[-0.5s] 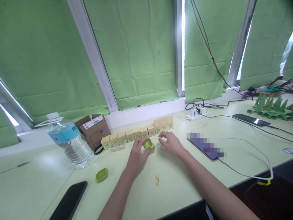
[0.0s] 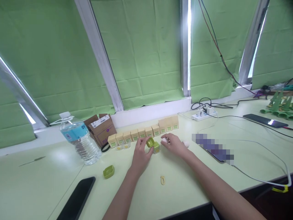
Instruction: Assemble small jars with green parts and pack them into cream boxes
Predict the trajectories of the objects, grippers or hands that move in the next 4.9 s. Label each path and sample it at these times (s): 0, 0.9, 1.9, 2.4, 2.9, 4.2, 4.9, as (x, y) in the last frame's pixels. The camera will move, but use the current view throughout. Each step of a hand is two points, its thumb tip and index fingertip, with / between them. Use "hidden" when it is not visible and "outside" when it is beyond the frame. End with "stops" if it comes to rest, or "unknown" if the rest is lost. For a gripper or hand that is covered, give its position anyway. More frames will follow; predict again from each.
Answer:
green square cap: (150, 142) (152, 145) hidden hidden hidden (152, 145) (130, 142)
white inner lid: (164, 141) (156, 143) (155, 143) (155, 146) (155, 144) (155, 142) (132, 141)
left hand: (151, 147)/(151, 137) (155, 148)/(155, 139) (153, 144)/(153, 140) (153, 145)/(153, 143) (152, 143)/(154, 141) (156, 149)/(154, 140) (132, 146)/(129, 140)
right hand: (163, 142)/(161, 139) (155, 144)/(156, 140) (155, 146)/(152, 140) (155, 149)/(151, 142) (155, 146)/(153, 142) (155, 144)/(152, 140) (157, 144)/(154, 142)

